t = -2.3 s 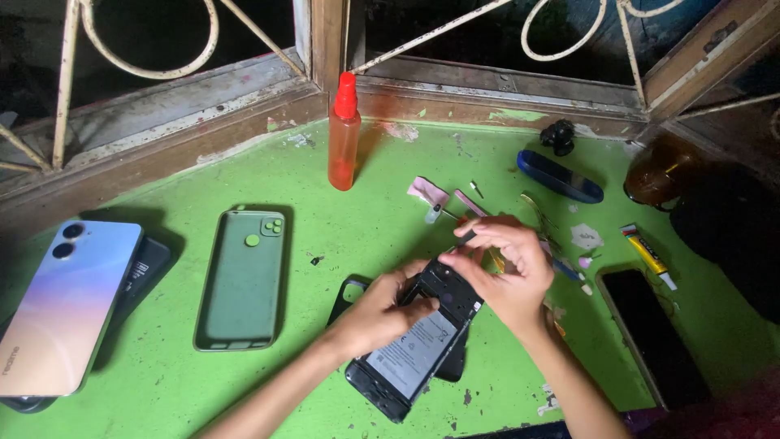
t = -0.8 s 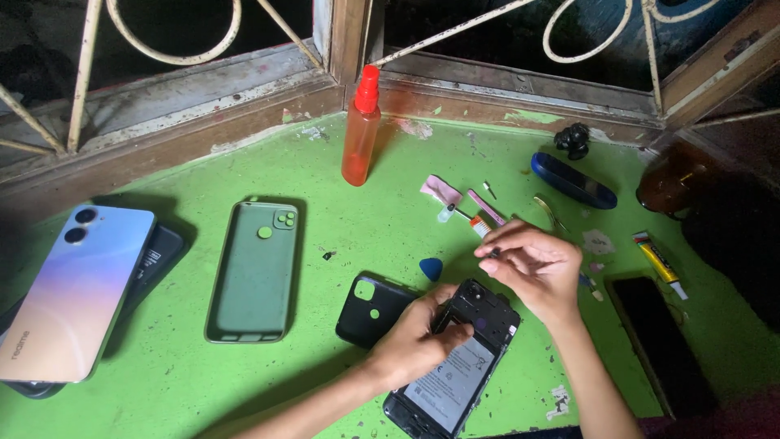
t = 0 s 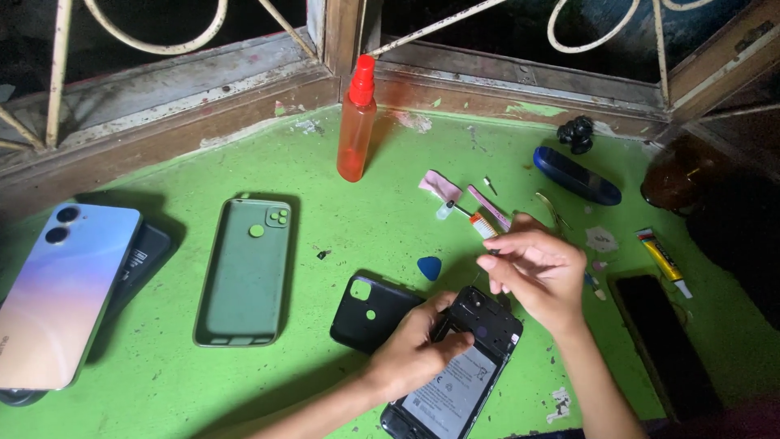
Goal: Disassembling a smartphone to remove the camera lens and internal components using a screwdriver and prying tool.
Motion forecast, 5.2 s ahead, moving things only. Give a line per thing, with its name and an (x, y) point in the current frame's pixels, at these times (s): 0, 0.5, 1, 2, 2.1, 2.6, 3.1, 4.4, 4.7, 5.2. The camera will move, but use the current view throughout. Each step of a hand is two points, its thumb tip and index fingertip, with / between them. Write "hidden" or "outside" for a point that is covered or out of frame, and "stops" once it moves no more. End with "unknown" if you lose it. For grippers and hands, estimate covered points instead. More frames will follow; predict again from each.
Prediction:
opened black smartphone with exposed battery: (453, 372) (451, 368) (400, 319) (345, 260) (349, 265) (379, 311) (390, 333) (391, 334) (384, 335) (380, 332)
small black screwdriver: (492, 255) (491, 257) (511, 228) (425, 302) (440, 291) (488, 237) (474, 254) (460, 267) (441, 268) (448, 255)
left hand: (475, 335)/(468, 298) (471, 332)/(478, 301) (416, 285)/(422, 247) (347, 228)/(361, 195) (355, 233)/(371, 199) (400, 288)/(416, 243) (430, 321)/(440, 279) (430, 309)/(443, 265) (429, 306)/(446, 265) (416, 301)/(435, 265)
right hand: (485, 264)/(488, 250) (480, 269)/(487, 248) (532, 215)/(535, 191) (419, 308)/(415, 294) (439, 289)/(440, 274) (513, 226)/(508, 219) (488, 249)/(492, 235) (449, 275)/(461, 256) (435, 269)/(438, 252) (445, 259)/(445, 231)

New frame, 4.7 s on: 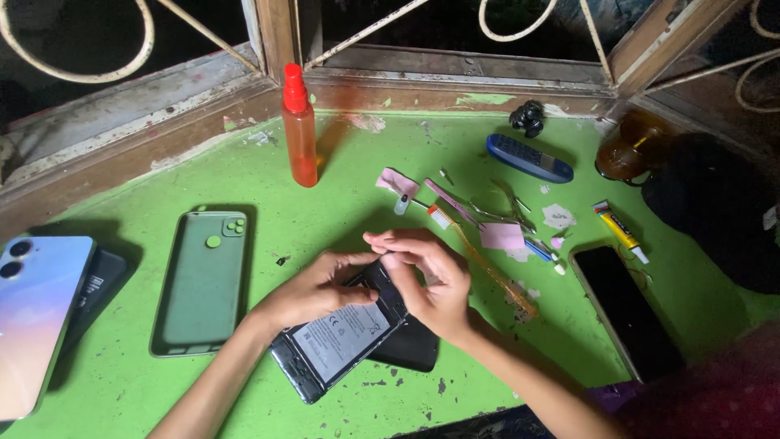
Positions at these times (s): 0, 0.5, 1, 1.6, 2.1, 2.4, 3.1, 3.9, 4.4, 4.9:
opened black smartphone with exposed battery: (342, 329) (341, 327) (339, 327) (339, 321) (318, 266) (313, 259) (299, 256) (295, 259) (291, 255) (284, 250)
small black screwdriver: (383, 257) (393, 244) (394, 242) (391, 240) (398, 263) (391, 275) (422, 258) stops
black phone back cover: (402, 341) (402, 341) (402, 341) (402, 341) (402, 341) (402, 341) (402, 341) (369, 305) (366, 296) (371, 290)
left hand: (383, 296)/(400, 256) (374, 294)/(392, 257) (368, 292)/(387, 255) (372, 287)/(390, 246) (328, 236)/(334, 199) (318, 224)/(325, 187) (307, 223)/(305, 168) (280, 182)/(295, 176) (263, 179)/(284, 174) (252, 176)/(272, 169)
right hand: (379, 259)/(379, 242) (389, 249)/(384, 221) (390, 243)/(384, 217) (388, 246)/(389, 217) (402, 263)/(390, 238) (399, 277)/(384, 253) (426, 268)/(420, 256) (424, 294)/(417, 293) (431, 276)/(423, 277) (435, 271)/(432, 275)

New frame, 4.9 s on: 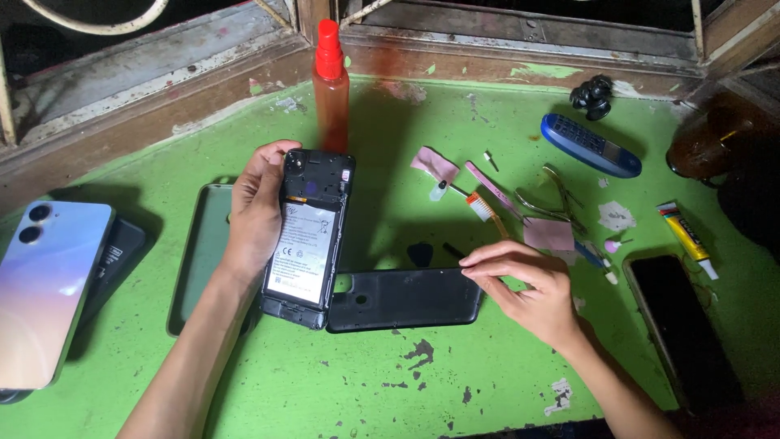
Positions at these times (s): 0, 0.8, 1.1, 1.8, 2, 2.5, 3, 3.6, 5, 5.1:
opened black smartphone with exposed battery: (308, 238) (302, 235) (305, 236) (303, 232) (306, 233) (310, 238) (323, 255) (374, 281) (402, 302) (402, 300)
black phone back cover: (402, 299) (392, 309) (392, 312) (396, 308) (394, 304) (394, 304) (424, 328) stops
left hand: (277, 154)/(299, 146) (271, 152)/(291, 143) (274, 156)/(296, 149) (269, 153)/(294, 146) (271, 153)/(295, 145) (280, 157)/(304, 150) (340, 209)/(343, 158) (394, 247)/(409, 225) (405, 266)/(402, 274) (409, 263)/(405, 273)
right hand: (472, 274)/(468, 279) (458, 290)/(451, 290) (458, 382)/(457, 329) (436, 378)/(397, 354) (424, 367)/(378, 343) (376, 380)/(351, 342) (429, 272)/(418, 246) (424, 230)/(422, 199) (433, 265)/(428, 233) (434, 264)/(430, 235)

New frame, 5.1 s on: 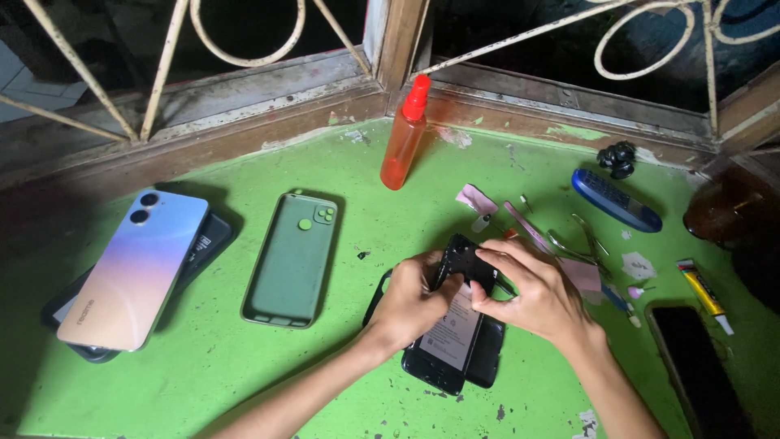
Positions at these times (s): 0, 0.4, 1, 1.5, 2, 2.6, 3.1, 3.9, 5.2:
opened black smartphone with exposed battery: (451, 315) (452, 317) (454, 315) (420, 267) (431, 278) (449, 289) (450, 299) (452, 298) (452, 289)
blue triangular prying pick: (462, 277) (462, 277) (462, 277) (462, 277) (490, 261) (530, 237) (536, 243) (535, 247) (521, 259)
left hand: (466, 279)/(458, 289) (469, 292)/(469, 285) (468, 287)/(478, 277) (424, 230)/(434, 217) (452, 255)/(453, 224) (469, 273)/(470, 231) (467, 277)/(470, 233) (465, 281)/(464, 234) (469, 270)/(459, 225)
right hand: (477, 287)/(478, 260) (477, 290)/(479, 242) (473, 284)/(476, 239) (512, 265)/(508, 255) (467, 289)/(468, 276) (520, 247)/(525, 225) (529, 253)/(530, 229) (532, 259)/(542, 246) (514, 260)/(518, 245)

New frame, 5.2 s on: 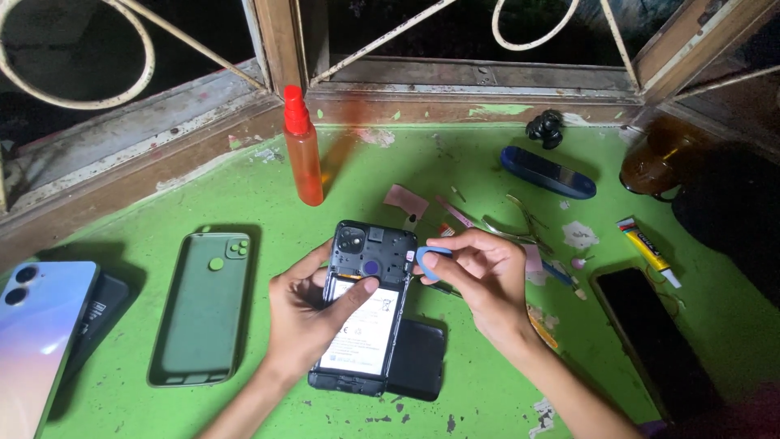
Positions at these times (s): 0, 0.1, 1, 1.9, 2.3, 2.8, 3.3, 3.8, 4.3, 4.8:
opened black smartphone with exposed battery: (362, 309) (362, 311) (365, 321) (365, 328) (367, 325) (367, 321) (369, 314) (371, 314) (374, 317) (373, 310)
blue triangular prying pick: (433, 261) (433, 263) (437, 274) (434, 278) (433, 286) (429, 294) (432, 279) (432, 273) (431, 272) (430, 265)
left hand: (376, 285)/(361, 237) (375, 282)/(364, 245) (380, 292)/(376, 249) (378, 296)/(385, 260) (378, 297)/(375, 250) (376, 300)/(367, 252) (378, 297)/(362, 245) (381, 295)/(368, 250) (383, 297)/(365, 251) (380, 296)/(349, 242)
right hand: (424, 263)/(428, 246) (427, 263)/(430, 245) (428, 269)/(431, 255) (428, 273)/(429, 259) (427, 280)/(432, 269) (421, 291)/(425, 278) (428, 273)/(430, 258) (429, 268)/(428, 253) (428, 270)/(432, 252) (430, 261)/(432, 246)

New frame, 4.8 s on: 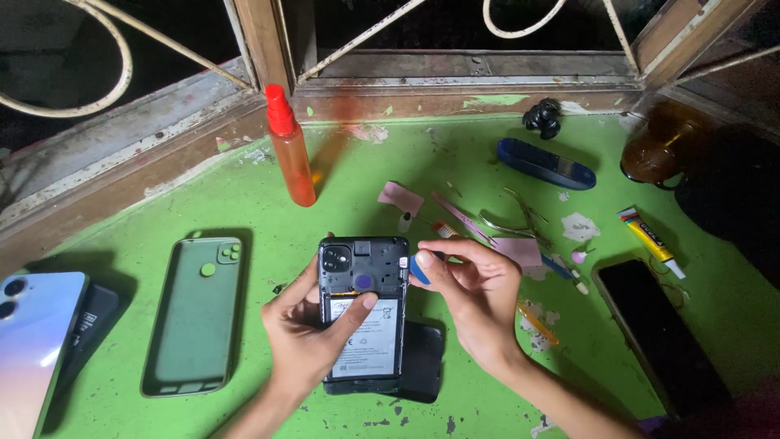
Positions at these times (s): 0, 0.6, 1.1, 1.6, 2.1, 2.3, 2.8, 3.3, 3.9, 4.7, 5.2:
opened black smartphone with exposed battery: (364, 315) (365, 321) (373, 327) (377, 326) (376, 327) (373, 324) (374, 328) (370, 332) (382, 337) (385, 361) (384, 370)
blue triangular prying pick: (422, 267) (438, 248) (433, 252) (428, 250) (450, 211) hidden hidden hidden hidden (391, 278) (396, 293)
left hand: (372, 300)/(338, 245) (372, 315)/(332, 253) (384, 320)/(341, 256) (386, 315)/(338, 252) (390, 314)/(346, 243) (386, 306)/(343, 236) (386, 306)/(359, 238) (375, 297)/(369, 243) (384, 303)/(378, 252) (401, 329)/(415, 298) (404, 334)/(403, 337)
right hand: (421, 262)/(424, 246) (437, 252)/(448, 207) (426, 269)/(430, 224) (419, 263)/(417, 224) (440, 228)/(424, 222) (432, 269)/(430, 265) (405, 309)/(387, 237) (399, 300)/(394, 241) (449, 236)/(418, 215) (383, 281)/(365, 264) (388, 299)/(364, 290)

